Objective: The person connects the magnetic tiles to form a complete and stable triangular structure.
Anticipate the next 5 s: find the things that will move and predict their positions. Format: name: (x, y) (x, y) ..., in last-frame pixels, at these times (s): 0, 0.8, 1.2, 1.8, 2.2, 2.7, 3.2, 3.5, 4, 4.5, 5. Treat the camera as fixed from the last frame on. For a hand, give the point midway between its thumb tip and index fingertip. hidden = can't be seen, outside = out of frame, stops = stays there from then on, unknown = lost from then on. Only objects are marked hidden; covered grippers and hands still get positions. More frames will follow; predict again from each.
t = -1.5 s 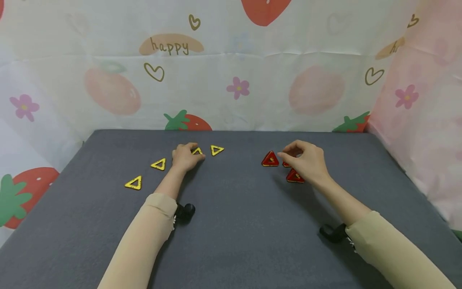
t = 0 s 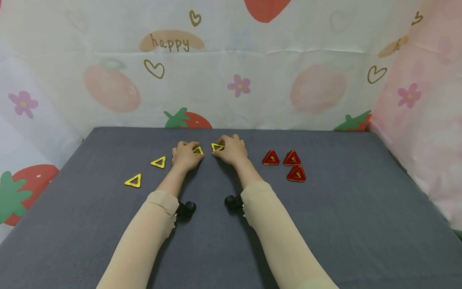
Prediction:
yellow and red triangular magnetic tile: (197, 150) (199, 152) (209, 164) (217, 206) (227, 221) stops
yellow and red triangular magnetic tile: (217, 147) (217, 147) (217, 148) (217, 148) (218, 148) (219, 148) (219, 148) (220, 148) (227, 147) (228, 149) (232, 159)
left hand: (201, 148) (202, 150) (209, 156) (218, 193) (226, 208) (224, 212) stops
right hand: (214, 147) (214, 148) (214, 148) (215, 148) (216, 148) (216, 148) (216, 148) (217, 149) (224, 148) (226, 147) (230, 156)

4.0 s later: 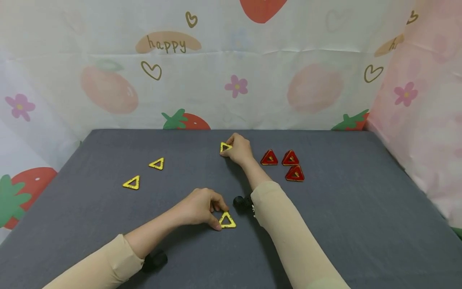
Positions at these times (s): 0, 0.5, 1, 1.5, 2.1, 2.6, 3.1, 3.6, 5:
yellow and red triangular magnetic tile: (225, 148) (226, 150) (230, 160) (238, 193) (237, 211) (234, 213) stops
left hand: (223, 215) (223, 215) (223, 215) (222, 215) (222, 215) (222, 215) (221, 215) (221, 216) (170, 154)
right hand: (222, 148) (224, 148) (228, 157) (236, 186) (235, 202) (232, 204) (228, 212) stops

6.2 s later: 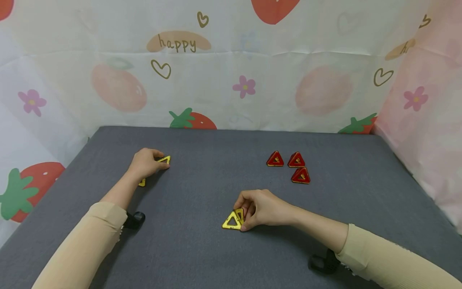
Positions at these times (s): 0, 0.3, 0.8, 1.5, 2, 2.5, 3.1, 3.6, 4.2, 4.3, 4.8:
yellow and red triangular magnetic tile: (165, 161) (165, 162) (166, 161) (192, 169) (214, 189) (223, 210) (227, 215) (230, 217) stops
left hand: (169, 158) (170, 159) (171, 158) (191, 166) (211, 183) (218, 203) (225, 209) (226, 215) (225, 218) stops

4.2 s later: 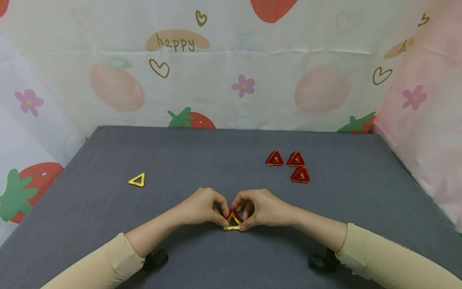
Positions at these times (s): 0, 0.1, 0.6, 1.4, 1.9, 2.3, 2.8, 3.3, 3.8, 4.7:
yellow and red triangular magnetic tile: (139, 181) (139, 181) (139, 181) (139, 181) (139, 181) (139, 181) (139, 181) (138, 181) (139, 182) (148, 184)
left hand: (225, 217) (224, 218) (224, 218) (223, 216) (175, 165) (147, 166) (145, 175) (146, 175) (147, 178) (152, 176)

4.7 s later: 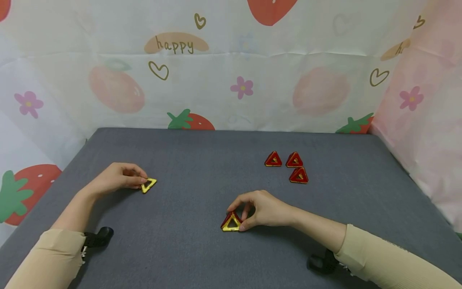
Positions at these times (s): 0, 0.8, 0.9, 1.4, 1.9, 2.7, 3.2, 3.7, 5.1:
yellow and red triangular magnetic tile: (147, 185) (182, 187) (185, 187) (201, 201) (223, 222) (233, 226) stops
left hand: (151, 177) (181, 185) (183, 185) (202, 195) (223, 214) (232, 217) (228, 215) (225, 220) (227, 221)

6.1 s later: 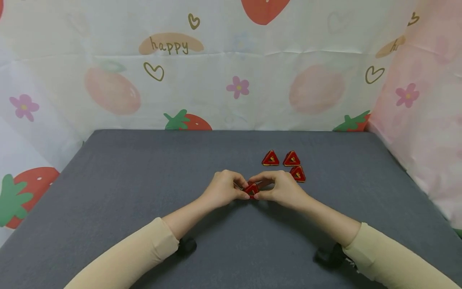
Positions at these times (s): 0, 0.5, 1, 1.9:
yellow and red triangular magnetic tile: (252, 193) (268, 176) (276, 175) hidden
yellow and red triangular magnetic tile: (255, 188) (271, 172) (279, 171) hidden
yellow and red triangular magnetic tile: (248, 189) (264, 172) (272, 171) hidden
yellow and red triangular magnetic tile: (251, 190) (268, 174) (276, 172) hidden
left hand: (245, 190) (260, 174) (266, 171) unknown
right hand: (247, 186) (263, 170) (270, 165) unknown

